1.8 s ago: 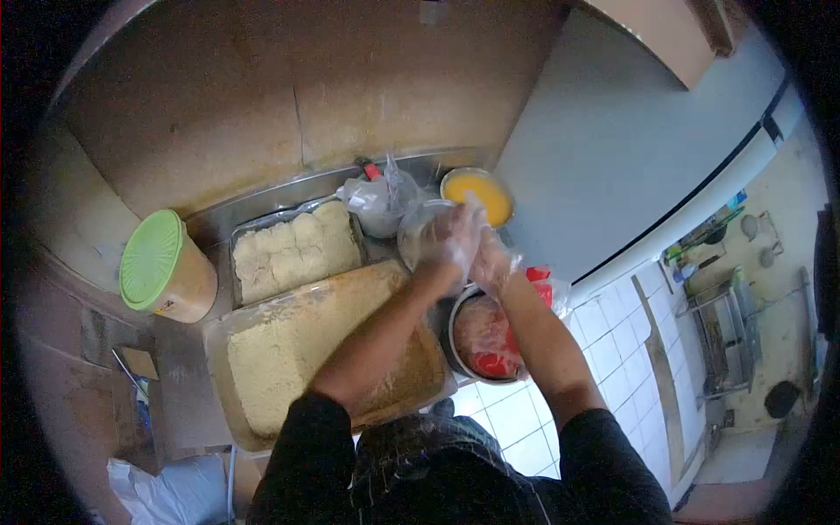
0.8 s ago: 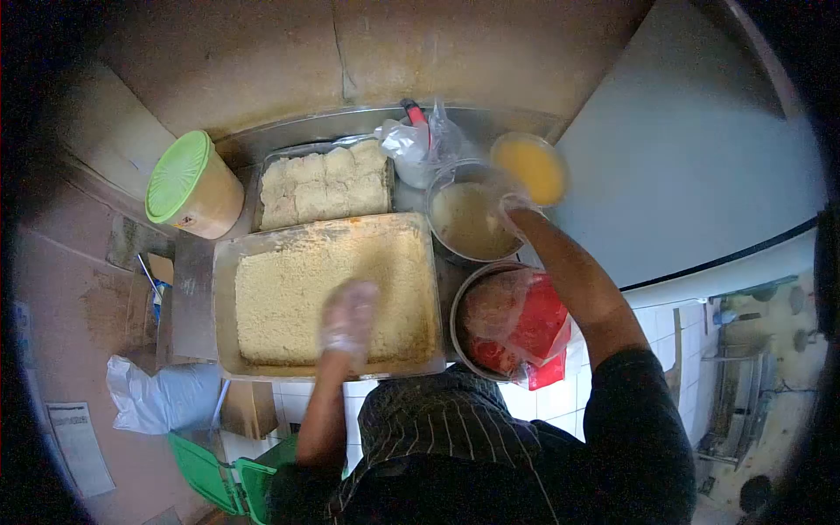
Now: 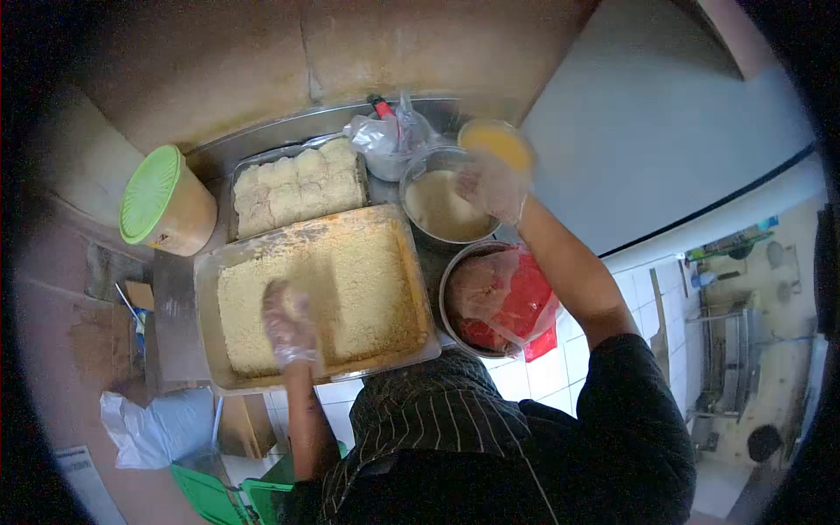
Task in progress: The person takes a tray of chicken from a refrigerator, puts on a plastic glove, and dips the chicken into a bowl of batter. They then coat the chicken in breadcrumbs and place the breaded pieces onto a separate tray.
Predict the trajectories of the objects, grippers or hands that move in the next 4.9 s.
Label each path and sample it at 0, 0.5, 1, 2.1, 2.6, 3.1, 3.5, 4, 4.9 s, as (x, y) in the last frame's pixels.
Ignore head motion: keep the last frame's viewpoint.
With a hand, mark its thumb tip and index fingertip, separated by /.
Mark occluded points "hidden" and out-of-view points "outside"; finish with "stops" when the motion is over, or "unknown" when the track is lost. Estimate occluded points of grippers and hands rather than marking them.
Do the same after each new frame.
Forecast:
red and clear plastic chicken bag: (500, 297) (500, 296) (501, 284) (427, 281) (429, 273) (460, 270) (466, 260) (494, 242) (471, 249)
left hand: (301, 298)/(283, 284) (475, 332)/(472, 292) (542, 316)/(530, 284) (483, 266)/(470, 256) (443, 229)/(434, 230) (518, 263)/(510, 268) (496, 268)/(483, 250) (472, 293)/(469, 274) (462, 264)/(465, 270)
right hand: (478, 152)/(464, 164) (523, 159)/(504, 158) (595, 260)/(589, 255) (485, 310)/(484, 299) (495, 315)/(490, 306) (484, 304)/(475, 294) (481, 296)/(473, 287) (508, 306)/(499, 295) (464, 191)/(459, 192)

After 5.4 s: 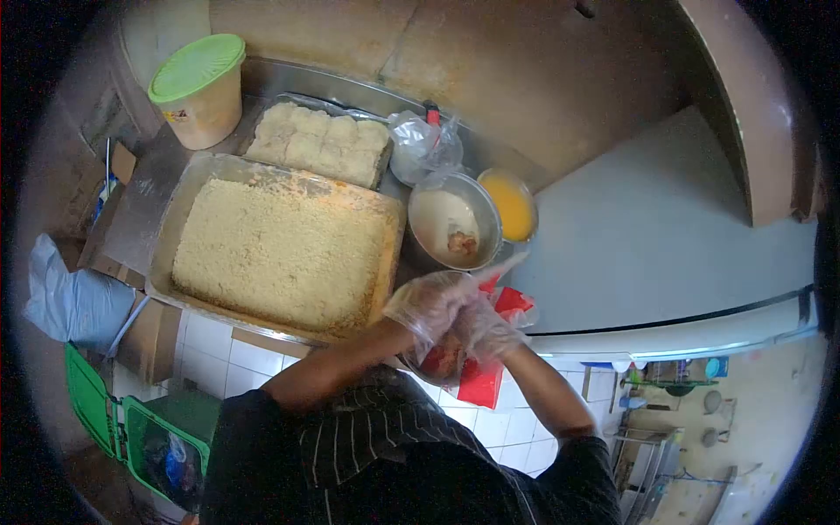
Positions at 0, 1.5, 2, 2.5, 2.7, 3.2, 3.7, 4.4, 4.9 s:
red and clear plastic chicken bag: (470, 297) (494, 299) (471, 294) (465, 301) (466, 299) (466, 300) (456, 315) (512, 306) (495, 303)
handful of raw chicken: hidden (477, 339) (560, 242) (449, 232) hidden hidden hidden hidden hidden
left hand: (461, 296)/(476, 279) (436, 336)/(439, 321) (456, 320)/(453, 295) (453, 298)/(447, 289) (453, 291)/(456, 279) (471, 318)/(486, 301) (482, 337)/(496, 308) (444, 323)/(445, 306) (494, 315)/(485, 288)
right hand: (447, 298)/(451, 304) (477, 343)/(468, 331) (554, 239)/(548, 240) (490, 220)/(488, 204) (560, 253)/(556, 247) (447, 291)/(454, 281) (451, 315)/(455, 305) (461, 336)/(458, 329) (478, 342)/(477, 338)

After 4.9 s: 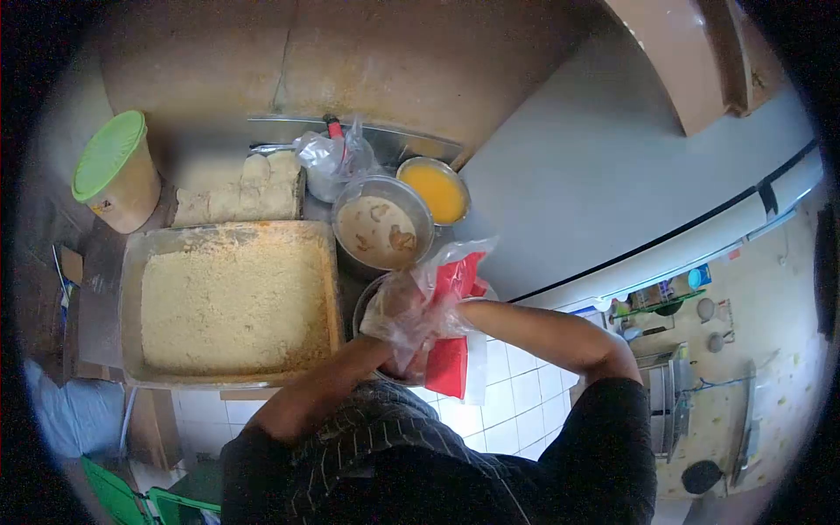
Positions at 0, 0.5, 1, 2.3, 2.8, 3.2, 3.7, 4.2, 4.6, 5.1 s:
red and clear plastic chicken bag: (440, 291) (413, 281) (389, 296) (438, 315) (460, 309) (443, 278) (320, 289) outside outside (224, 524)
handful of raw chicken: (428, 317) (420, 306) (439, 226) (373, 230) (373, 230) (373, 230) hidden hidden hidden hidden
handful of raw chicken: hidden hidden hidden hidden hidden (470, 298) (412, 233) (442, 219) hidden hidden
left hand: (437, 305)/(421, 282) (392, 294)/(388, 286) (377, 307)/(360, 294) (434, 342)/(429, 317) (399, 321)/(399, 313) (413, 304)/(412, 293) (350, 346)/(347, 329) outside outside outside
right hand: (438, 334)/(437, 330) (413, 318)/(409, 309) (439, 201)/(428, 207) (394, 324)/(393, 319) (421, 330)/(414, 328) (470, 323)/(473, 312) (409, 239)/(408, 239) (425, 248)/(412, 219) (252, 369)/(248, 343) (304, 309)/(291, 282)

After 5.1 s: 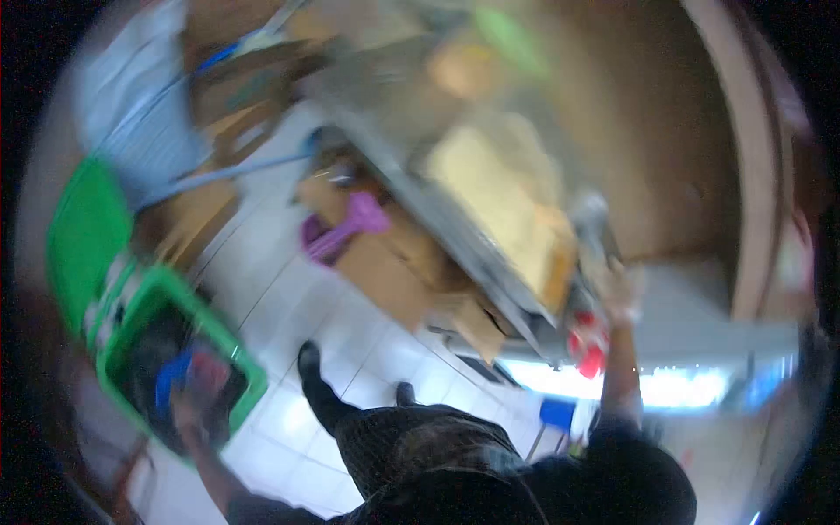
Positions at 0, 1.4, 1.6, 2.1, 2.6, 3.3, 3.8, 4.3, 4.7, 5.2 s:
red and clear plastic chicken bag: hidden (593, 346) (608, 330) (591, 314) (590, 321) (581, 328) (568, 324) (573, 325) (588, 321) (578, 320)
handful of raw chicken: hidden hidden hidden hidden hidden hidden hidden hidden (586, 341) (622, 289)
left hand: (192, 398)/(178, 389) (606, 348)/(604, 341) (610, 316)/(605, 313) (617, 306)/(613, 304) (587, 335)/(591, 332) (589, 340)/(585, 331) (589, 345)/(592, 344) (588, 336)/(593, 335) (594, 331)/(599, 331) (581, 329)/(585, 327)
right hand: (637, 273)/(619, 256) (623, 366)/(619, 364) (626, 357)/(629, 350) (590, 328)/(586, 325) (603, 345)/(600, 345) (590, 340)/(590, 339) (562, 335)/(560, 330) (572, 335)/(568, 330) (598, 339)/(591, 337) (626, 286)/(623, 283)

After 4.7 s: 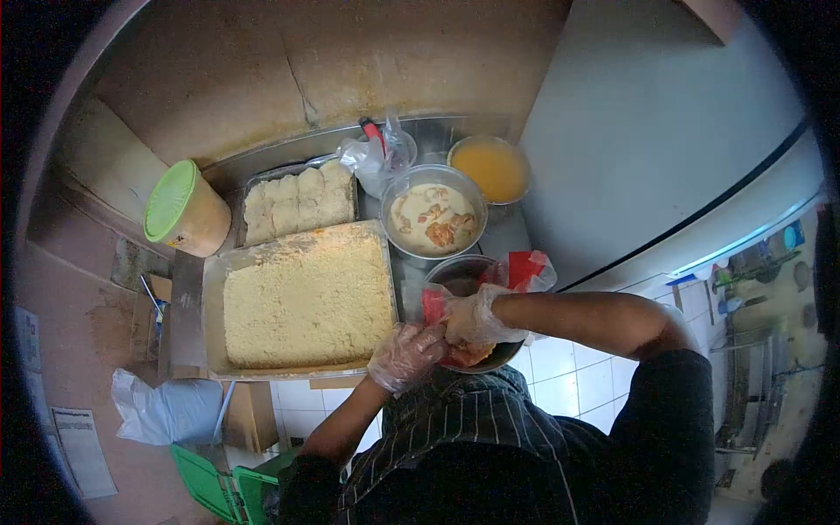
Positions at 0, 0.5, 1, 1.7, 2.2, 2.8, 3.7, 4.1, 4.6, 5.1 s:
red and clear plastic chicken bag: (446, 322) (445, 320) (441, 317) (444, 323) (462, 329) (468, 313) (442, 315) (447, 322) (456, 321) (492, 331)
handful of raw chicken: (469, 344) (472, 217) (428, 225) (428, 225) (428, 225) (428, 225) hidden hidden hidden hidden
handful of raw chicken: hidden hidden hidden hidden hidden (522, 319) (441, 226) stops
left hand: (432, 355)/(443, 346) (431, 350)/(441, 339) (430, 347)/(434, 339) (442, 353)/(456, 341) (440, 343)/(440, 313) (439, 342)/(435, 339) (445, 345)/(441, 340) (451, 363)/(460, 353) (445, 358)/(454, 349) (458, 353)/(450, 290)
right hand: (473, 339)/(466, 339) (464, 217)/(457, 215) (446, 242)/(446, 221) (439, 340)/(436, 330) (447, 345)/(441, 336) (509, 335)/(494, 325) (442, 234)/(442, 232) (460, 338)/(454, 337) (459, 336)/(455, 332) (468, 347)/(460, 344)

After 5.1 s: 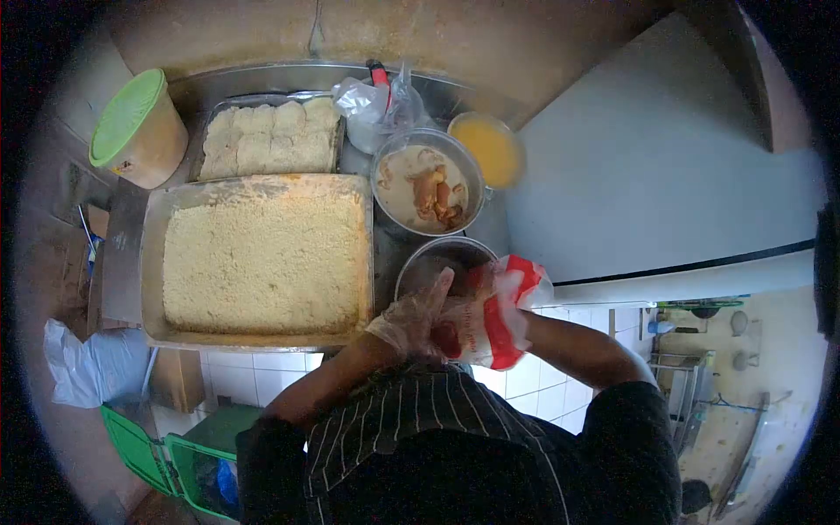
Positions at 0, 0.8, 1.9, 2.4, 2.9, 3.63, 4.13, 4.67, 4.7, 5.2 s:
red and clear plastic chicken bag: (483, 325) (501, 315) (448, 313) (446, 319) (475, 318) (493, 313) (469, 299) (326, 407) (310, 423) (219, 498)
handful of raw chicken: hidden hidden (461, 198) (415, 189) (415, 189) (415, 189) (415, 189) hidden hidden hidden
handful of raw chicken: hidden hidden hidden hidden hidden hidden (542, 255) (469, 175) (462, 176) hidden
left hand: (446, 344)/(448, 276) (482, 342)/(483, 284) (425, 311)/(431, 293) (429, 315)/(441, 288) (481, 347)/(483, 328) (452, 320)/(457, 304) (446, 324)/(448, 311) (358, 406)/(344, 392) (341, 415)/(327, 404) (223, 506)/(220, 505)
right hand: (454, 337)/(443, 332) (486, 323)/(475, 307) (464, 194)/(460, 180) (484, 285)/(470, 254) (434, 318)/(431, 307) (474, 339)/(470, 342) (554, 256)/(564, 253) (458, 177)/(463, 159) (457, 176)/(461, 158) (449, 201)/(447, 168)

